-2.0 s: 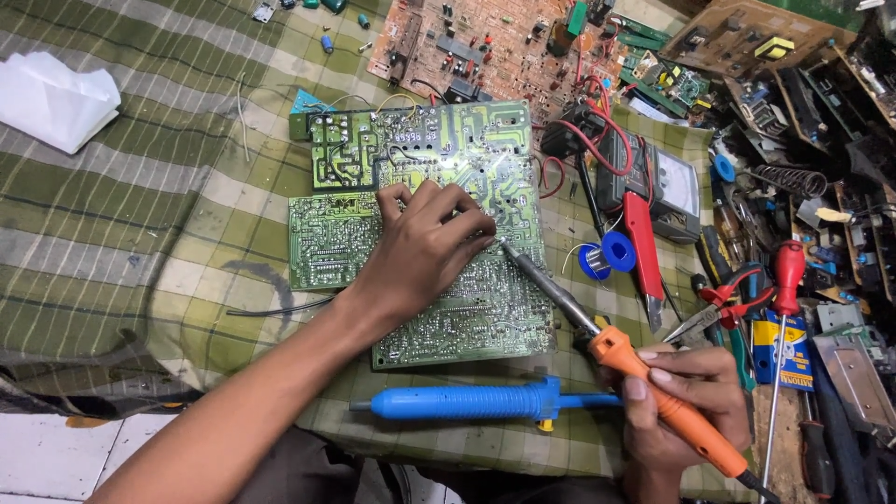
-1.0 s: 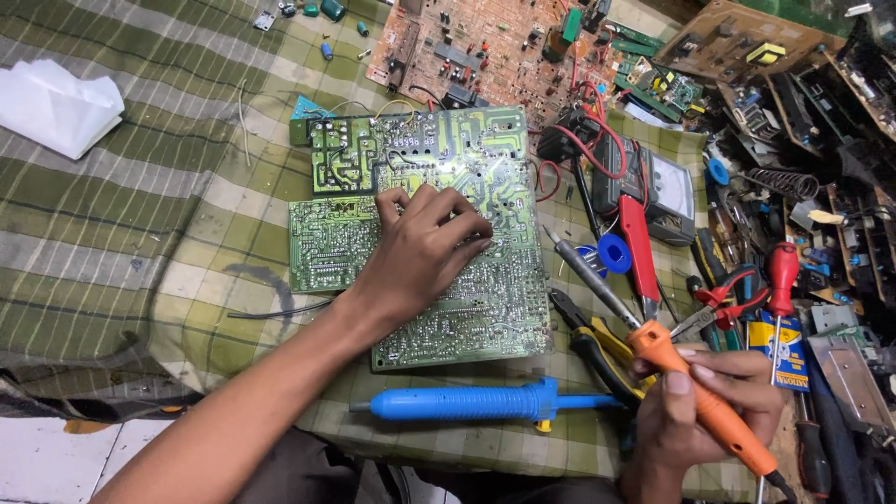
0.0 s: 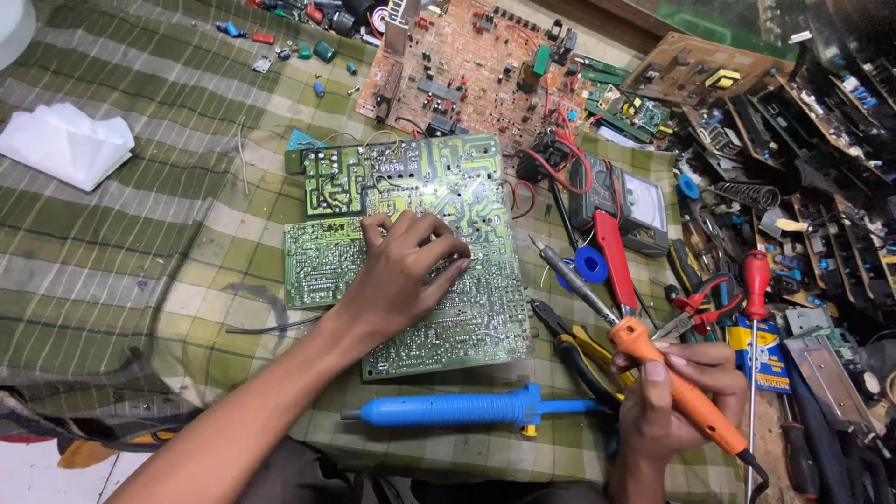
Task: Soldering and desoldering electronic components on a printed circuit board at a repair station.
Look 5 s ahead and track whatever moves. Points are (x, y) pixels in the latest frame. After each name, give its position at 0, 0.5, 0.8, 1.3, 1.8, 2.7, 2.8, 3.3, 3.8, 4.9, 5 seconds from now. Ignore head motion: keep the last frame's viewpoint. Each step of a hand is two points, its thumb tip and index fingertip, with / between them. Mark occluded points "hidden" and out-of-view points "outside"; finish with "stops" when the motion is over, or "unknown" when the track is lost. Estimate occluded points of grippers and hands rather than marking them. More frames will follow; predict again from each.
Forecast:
orange-handled soldering iron: (637, 343) (639, 342) (639, 342) (640, 342) (645, 342) (818, 380) (825, 383) (839, 387) (777, 350) (756, 288) (748, 284)
blue spool of solder wire: (582, 267) (582, 267) (582, 267) (582, 267) (582, 267) (582, 267) (589, 279) (592, 268) (571, 306) (434, 267) (443, 252)
left hand: (468, 271)/(464, 255) (469, 278)/(465, 259) (468, 271)/(462, 255) (459, 264)/(457, 248) (439, 246)/(437, 229) (594, 306)/(619, 282) (612, 312)/(631, 265) (608, 280)/(619, 255) (620, 362)/(621, 316) (466, 309)/(423, 268) (467, 286)/(446, 239)
right hand: (657, 361)/(678, 371) (661, 361)/(684, 370) (662, 360)/(685, 371) (664, 362)/(685, 369) (670, 360)/(692, 370) (849, 416)/(846, 432) (853, 418)/(849, 434) (865, 426)/(859, 435) (711, 390)/(736, 368) (748, 348)/(742, 329) (729, 335)/(739, 333)

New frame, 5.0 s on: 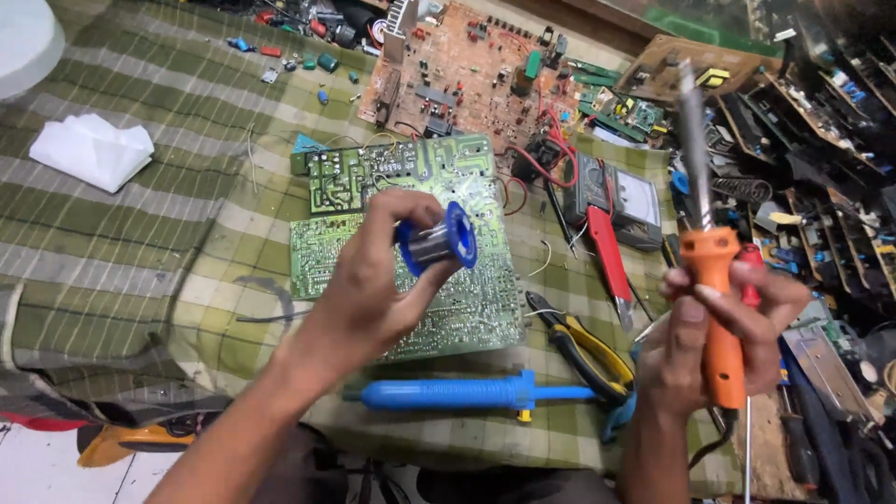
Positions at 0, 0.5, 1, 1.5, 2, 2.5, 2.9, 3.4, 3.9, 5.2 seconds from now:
orange-handled soldering iron: (710, 253) (595, 303) (588, 306) (587, 306) (585, 307) (585, 310) (607, 311) (817, 332) (865, 354) (748, 320)
blue spool of solder wire: (437, 241) (428, 243) (429, 240) (430, 240) (432, 242) (434, 244) (433, 243) (568, 310) (625, 287) (594, 283)
left hand: (454, 264)/(432, 219) (434, 257)/(434, 222) (441, 257)/(434, 222) (441, 257)/(432, 220) (444, 259)/(436, 220) (445, 264)/(437, 224) (449, 264)/(439, 225) (560, 321)/(582, 282) (599, 281)/(628, 264) (477, 240)/(484, 235)
right hand: (694, 302)/(703, 300) (615, 308)/(629, 321) (607, 309)/(621, 314) (607, 311)/(621, 317) (603, 312)/(619, 316) (605, 317)/(619, 318) (630, 324)/(647, 326) (849, 378)/(849, 382) (892, 400)/(888, 409) (787, 358)/(792, 365)

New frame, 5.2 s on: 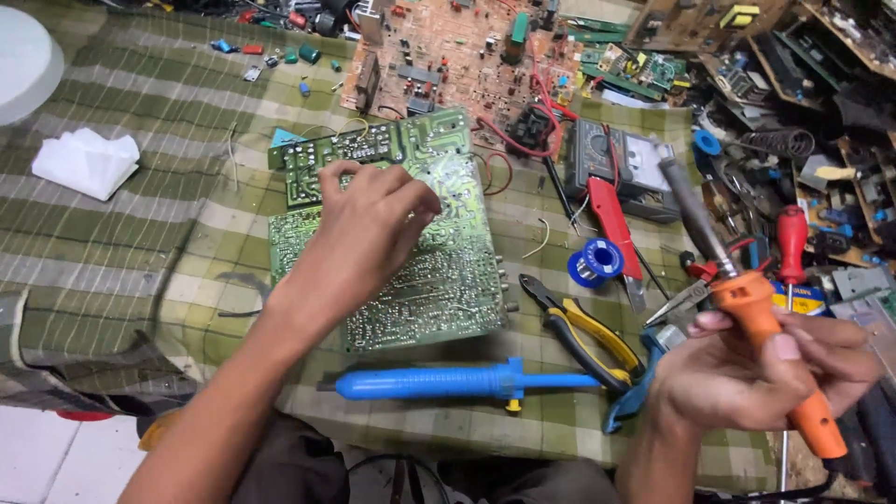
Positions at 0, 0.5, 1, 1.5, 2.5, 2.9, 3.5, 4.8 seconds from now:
orange-handled soldering iron: (745, 298) (592, 292) (551, 289) stops
left hand: (429, 223)/(436, 217) (411, 234)/(419, 215) (416, 228)/(419, 200) (421, 230)/(422, 201) (421, 234)/(422, 204) (420, 230)/(426, 203) (400, 230)/(430, 201) (424, 232)/(428, 198)
right hand: (790, 343)/(800, 350) (622, 308)/(639, 314) (568, 299)/(589, 306) stops

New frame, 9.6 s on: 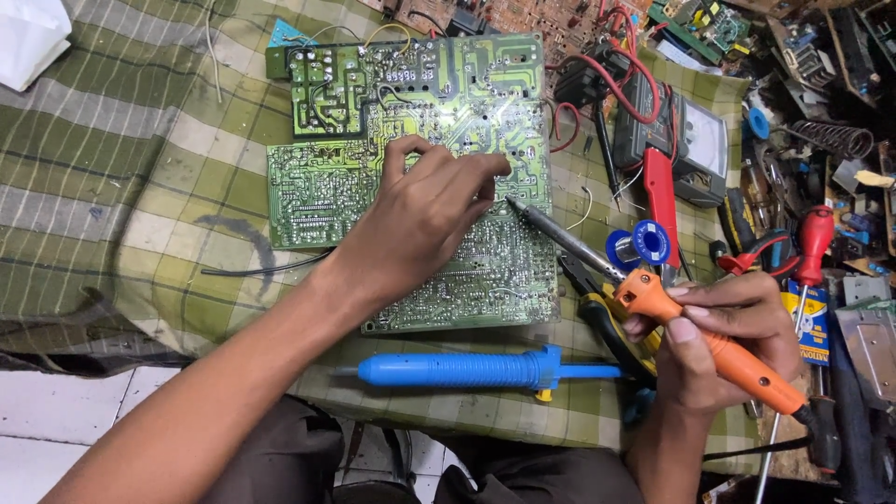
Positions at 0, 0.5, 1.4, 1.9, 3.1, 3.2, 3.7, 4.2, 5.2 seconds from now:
orange-handled soldering iron: (648, 297) (652, 297) (648, 301) (646, 297) (671, 300) (667, 300) (650, 295) (658, 304) (652, 298)
right hand: (678, 314)/(701, 323) (684, 315)/(699, 321) (678, 315)/(698, 321) (678, 313)/(699, 321) (709, 319)/(726, 327) (700, 317)/(720, 325) (682, 314)/(699, 321) (692, 321)/(707, 326) (684, 314)/(697, 321)

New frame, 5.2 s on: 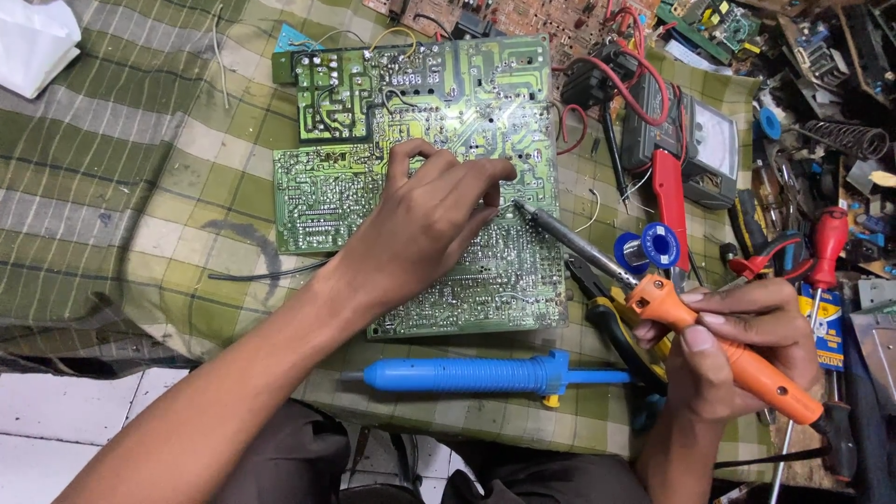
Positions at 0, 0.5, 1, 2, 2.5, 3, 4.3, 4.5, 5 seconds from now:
left hand: (496, 214)/(512, 172) (496, 214)/(512, 175) (495, 216)/(511, 174) (498, 213)/(505, 167) (499, 214)/(502, 174) (497, 220)/(498, 195) (496, 219)/(494, 199) (497, 218)/(497, 195) (497, 212)/(500, 186)
right hand: (695, 321)/(709, 328) (691, 324)/(711, 331) (717, 332)/(735, 340) (707, 327)/(723, 333) (690, 323)/(710, 330) (690, 322)/(710, 330) (689, 324)/(711, 332) (692, 326)/(712, 333) (715, 329)/(731, 339)

